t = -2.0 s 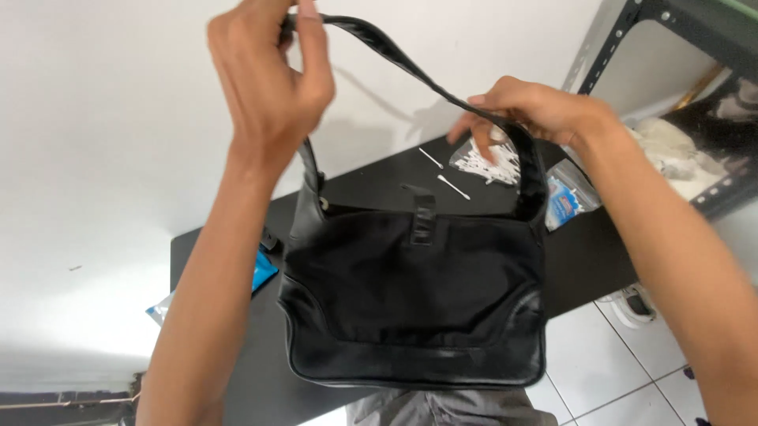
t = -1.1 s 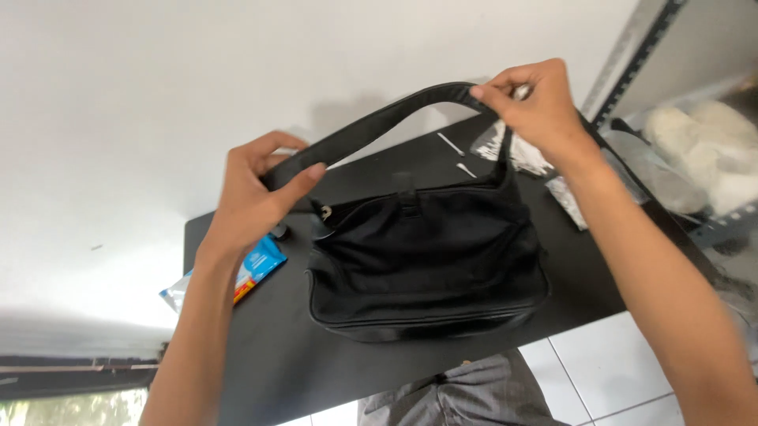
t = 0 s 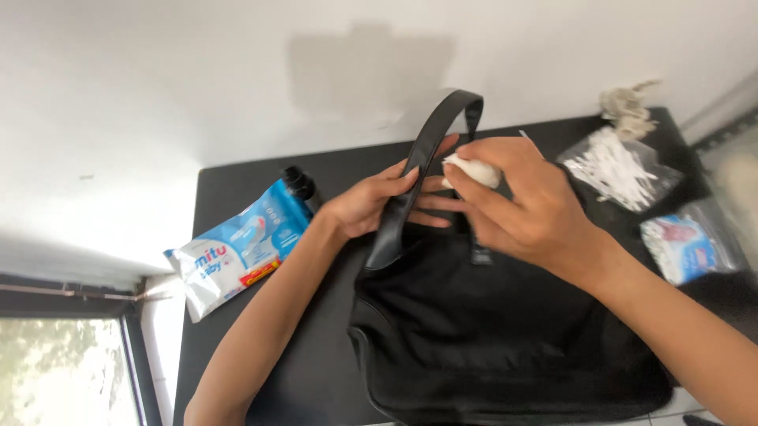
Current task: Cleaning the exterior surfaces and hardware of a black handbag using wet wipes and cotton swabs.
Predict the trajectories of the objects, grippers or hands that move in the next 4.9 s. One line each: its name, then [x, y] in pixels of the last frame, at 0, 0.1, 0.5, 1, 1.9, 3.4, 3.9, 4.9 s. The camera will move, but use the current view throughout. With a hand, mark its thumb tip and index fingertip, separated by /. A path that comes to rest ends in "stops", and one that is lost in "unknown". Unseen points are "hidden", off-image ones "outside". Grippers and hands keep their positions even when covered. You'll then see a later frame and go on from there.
black handbag: [503, 322] [506, 327] [492, 324] [479, 321] [485, 326] [481, 327] [483, 325] [490, 329]
crumpled white wet wipe: [473, 173] [429, 195] [369, 252] [393, 273] [401, 245] [404, 272] [461, 250] [383, 292]
left hand: [418, 174]/[453, 142] [413, 172]/[439, 145] [415, 164]/[454, 154] [405, 166]/[456, 165] [414, 165]/[449, 158] [415, 166]/[452, 165] stops
right hand: [462, 181]/[449, 165] [420, 203]/[411, 195] [370, 277]/[371, 264] [409, 298]/[404, 289] [415, 269]/[402, 262] [405, 286]/[408, 290] [468, 282]/[463, 279] [404, 294]/[394, 304]

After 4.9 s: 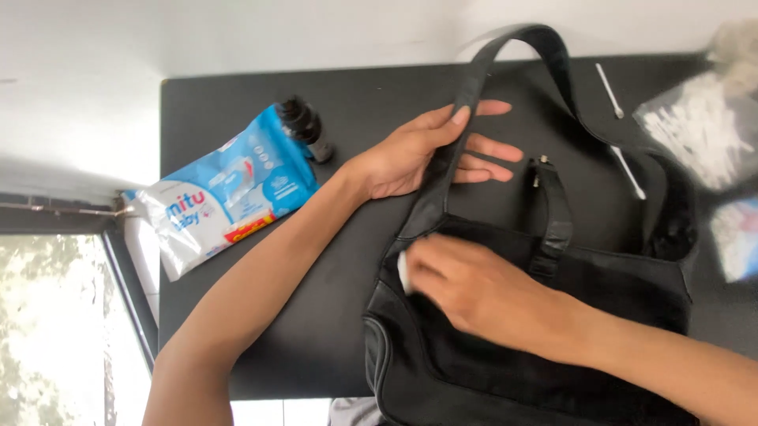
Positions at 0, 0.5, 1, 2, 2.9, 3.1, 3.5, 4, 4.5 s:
black handbag: [533, 325] [522, 340] [527, 327] [523, 333] [600, 300] [558, 299] [531, 289] [538, 282] [533, 281]
crumpled white wet wipe: [406, 270] [385, 329] [428, 398] outside outside [696, 379] [627, 369] [651, 385] [736, 316]
left hand: [467, 111]/[507, 110] [459, 111]/[504, 112] [465, 110]/[502, 100] [490, 103]/[468, 103] [587, 317]/[619, 247] [553, 391]/[586, 358] [488, 392]/[576, 345] [514, 371]/[571, 335] [495, 370]/[570, 338]
right hand: [431, 274]/[420, 288] [372, 310]/[383, 319] [429, 401]/[434, 395] outside/[738, 423] outside outside/[693, 388] outside/[618, 393] outside/[642, 420] outside/[691, 307]

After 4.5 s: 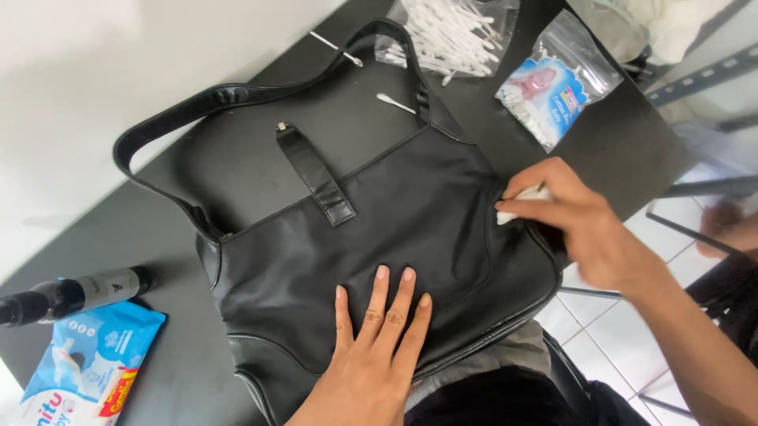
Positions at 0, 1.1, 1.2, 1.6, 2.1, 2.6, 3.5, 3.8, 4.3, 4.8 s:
black handbag: [379, 263] [378, 266] [377, 266] [379, 268] [379, 266] [383, 268] [393, 270] [392, 286] [375, 284] [387, 273]
crumpled white wet wipe: [519, 205] [482, 299] [480, 269] [495, 254] [473, 280] [498, 252] [420, 281] [389, 224] [309, 207] [300, 148]
left hand: [393, 363]/[427, 300] [415, 341]/[432, 299] [408, 342]/[431, 299] [418, 353]/[431, 298] [414, 351]/[430, 300] [414, 353]/[429, 303] [331, 189]/[322, 193] [334, 200]/[313, 230] [309, 195]/[290, 225] [329, 200]/[283, 129]
right hand: [575, 251]/[498, 211] [509, 320]/[505, 336] [502, 299]/[491, 309] [497, 235]/[501, 194] [474, 343]/[474, 296] [455, 276]/[500, 270] [432, 385]/[411, 297] [417, 245]/[378, 222] [330, 207]/[327, 214] [288, 144]/[256, 84]

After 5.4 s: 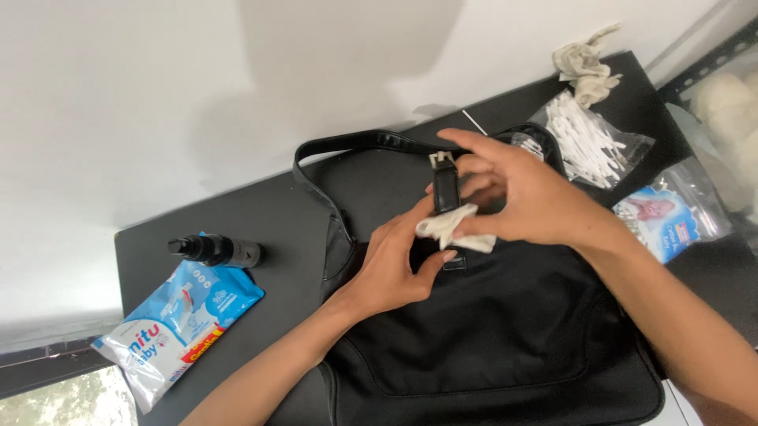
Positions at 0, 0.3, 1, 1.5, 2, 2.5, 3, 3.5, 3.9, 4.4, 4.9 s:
black handbag: [480, 325] [482, 327] [481, 332] [475, 329] [459, 325] [463, 320] [462, 325] [453, 325] [454, 319] [469, 325] [462, 332]
crumpled white wet wipe: [455, 230] [456, 237] [452, 265] [458, 256] [441, 257] [441, 267] [441, 272] [436, 275] [494, 208] [486, 224] [443, 270]
left hand: [450, 253]/[448, 190] [448, 250]/[457, 208] [434, 232]/[454, 207] [426, 223]/[430, 240] [427, 227]/[435, 223] [433, 222]/[420, 241] [433, 231]/[439, 195] [440, 235]/[450, 186] [418, 304]/[454, 271] [470, 345]/[456, 274] [468, 348]/[437, 242]
right hand: [455, 236]/[435, 129] [435, 237]/[423, 151] [456, 285]/[442, 210] [449, 231]/[476, 215] [473, 262]/[449, 258] [457, 262]/[452, 261] [447, 281]/[462, 290] [448, 277]/[447, 277] [500, 203]/[495, 206] [465, 228]/[486, 226] [451, 266]/[442, 271]

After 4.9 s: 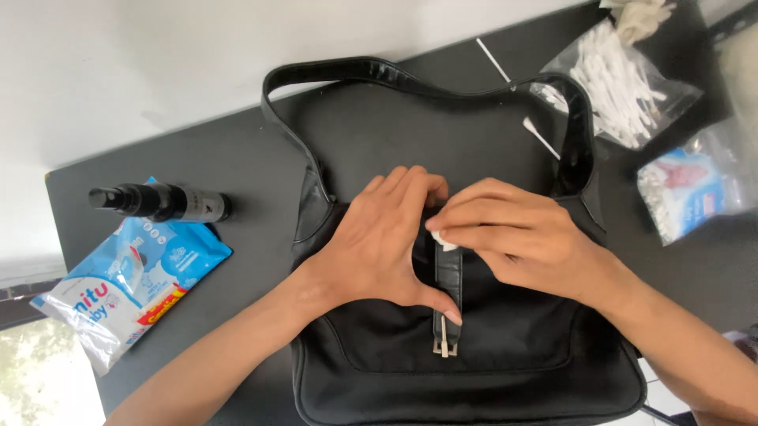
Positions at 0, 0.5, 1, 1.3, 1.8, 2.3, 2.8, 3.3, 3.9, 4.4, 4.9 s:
crumpled white wet wipe: [444, 238] [442, 276] [446, 268] [462, 222] [441, 251] [442, 259] [441, 247] [451, 231] [455, 231] [440, 241] [485, 239]
left hand: [465, 325]/[437, 203] [467, 318]/[434, 211] [465, 317]/[428, 224] [460, 321]/[421, 230] [460, 303]/[433, 260] [449, 290]/[430, 262] [452, 287]/[427, 262] stops
right hand: [453, 233]/[443, 239] [454, 291]/[446, 288] [451, 271]/[467, 281] [465, 212]/[462, 220] [450, 263]/[450, 263] [444, 264]/[452, 264] [443, 252]/[449, 255] [449, 252]/[437, 248] [452, 250]/[446, 251] [443, 247]/[442, 245] [459, 232]/[458, 230]

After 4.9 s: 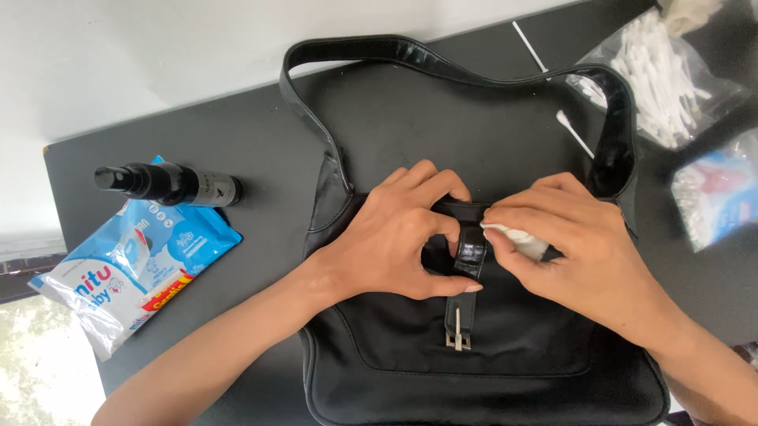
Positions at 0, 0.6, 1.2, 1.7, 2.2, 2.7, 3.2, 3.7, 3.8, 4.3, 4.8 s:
crumpled white wet wipe: [515, 239] [497, 205] [524, 252] [487, 231] [475, 230] [468, 238] [488, 245] [516, 254] [513, 280] [500, 288] [501, 318]
left hand: [479, 290]/[444, 259] [481, 290]/[445, 257] [479, 291]/[442, 256] [485, 291]/[449, 255] [488, 292]/[448, 254] [480, 333]/[447, 257] [487, 241]/[447, 239] [454, 221]/[446, 231] [454, 221]/[440, 230] [449, 212]/[442, 222] [465, 223]/[472, 189]
right hand: [487, 230]/[487, 228] [503, 217]/[511, 203] [543, 251]/[551, 261] [513, 234]/[491, 227] [492, 223]/[480, 228] [470, 253]/[468, 247] [477, 241]/[486, 218] [500, 278]/[529, 200] [560, 316]/[511, 222] [580, 295]/[537, 197] [505, 342]/[515, 286]

